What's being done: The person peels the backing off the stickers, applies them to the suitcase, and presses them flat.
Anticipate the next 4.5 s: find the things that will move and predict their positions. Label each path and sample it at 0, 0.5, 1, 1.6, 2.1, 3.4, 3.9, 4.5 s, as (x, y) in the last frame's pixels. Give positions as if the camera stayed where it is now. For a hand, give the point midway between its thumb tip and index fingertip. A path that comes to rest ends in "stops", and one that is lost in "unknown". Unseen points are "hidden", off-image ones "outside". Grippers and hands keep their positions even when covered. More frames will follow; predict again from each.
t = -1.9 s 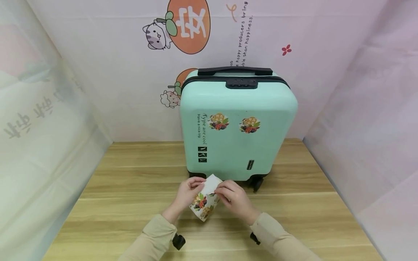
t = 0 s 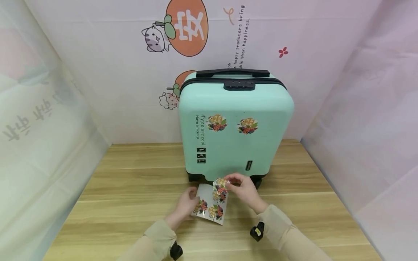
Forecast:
colorful fruit sticker: (221, 186) (217, 185) (214, 184) (215, 173) (214, 158) (215, 142) stops
left hand: (202, 192) (211, 179) (212, 182) (212, 172) (213, 158) (215, 142) stops
right hand: (228, 182) (223, 181) (221, 179) (226, 167) (224, 156) (224, 142) stops

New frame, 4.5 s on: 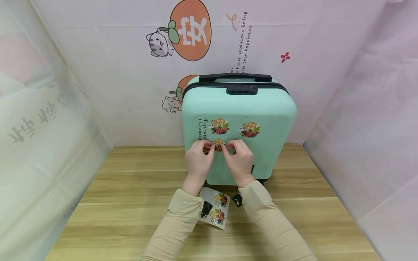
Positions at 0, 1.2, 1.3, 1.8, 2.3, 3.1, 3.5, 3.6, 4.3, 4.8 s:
left hand: (216, 144) (194, 127) (196, 123) (208, 117) stops
right hand: (228, 145) (226, 157) (225, 156) (216, 160) (216, 153) (212, 161) (217, 152) (214, 156) (219, 153) (215, 165)

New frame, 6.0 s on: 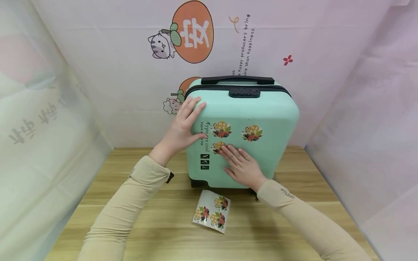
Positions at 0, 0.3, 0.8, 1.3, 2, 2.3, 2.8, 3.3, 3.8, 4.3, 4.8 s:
colorful fruit sticker: (202, 214) (202, 214) (202, 214) (202, 214) (202, 214) (202, 214) (203, 215) (204, 217) (205, 215) (208, 210) (212, 205)
left hand: (210, 120) (210, 120) (210, 120) (207, 128) (202, 179) (204, 194) (207, 206) (204, 209) (205, 207) (210, 204) (217, 196)
right hand: (225, 161) (217, 158) (221, 153) (221, 169) (221, 197) (222, 203) (221, 214) (221, 218) (221, 210) (217, 200) (224, 196)

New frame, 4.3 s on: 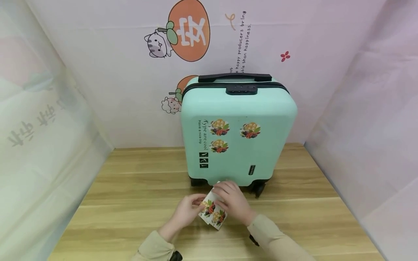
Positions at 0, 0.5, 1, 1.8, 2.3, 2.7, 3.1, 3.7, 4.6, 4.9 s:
white sticker backing sheet: (214, 207) (214, 204) (214, 205) (219, 199) (219, 200) (219, 195) (219, 195) (218, 195) (220, 191) (219, 190)
colorful fruit sticker: (208, 208) (211, 203) (211, 202) (214, 196) (213, 194) (215, 191) stops
left hand: (210, 202) (217, 194) (218, 190) (216, 190) (212, 189) (214, 185) stops
right hand: (217, 197) (223, 194) (222, 195) (226, 194) (225, 191) (222, 185) (220, 186) stops

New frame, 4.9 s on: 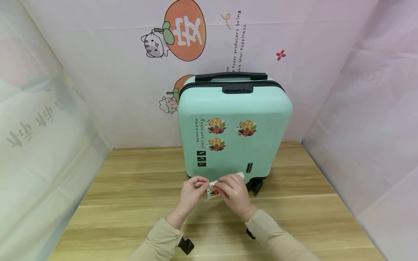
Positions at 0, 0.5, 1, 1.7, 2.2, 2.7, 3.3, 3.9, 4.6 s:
white sticker backing sheet: (217, 188) (220, 183) (219, 185) (214, 193) (213, 202) stops
colorful fruit sticker: (214, 190) (213, 190) (213, 192) (213, 198) (221, 187) (223, 180) (222, 186) (222, 183) (231, 166)
left hand: (213, 184) (213, 183) (210, 182) (206, 193) (204, 198) (202, 191) (219, 181) (220, 184) (230, 164)
right hand: (218, 186) (217, 188) (216, 190) (218, 196) (225, 186) (231, 177) (229, 180) (234, 172) (240, 164)

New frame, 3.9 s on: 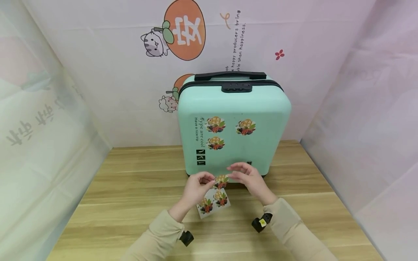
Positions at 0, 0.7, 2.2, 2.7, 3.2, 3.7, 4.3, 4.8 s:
colorful fruit sticker: (221, 181) (230, 165) (244, 146) stops
left hand: (219, 182) (229, 163) (244, 146) (241, 142) (241, 143) (241, 144) (238, 148) (224, 140)
right hand: (233, 171) (239, 163) (252, 145) (252, 145) (255, 149) (257, 149) (257, 149) (256, 152)

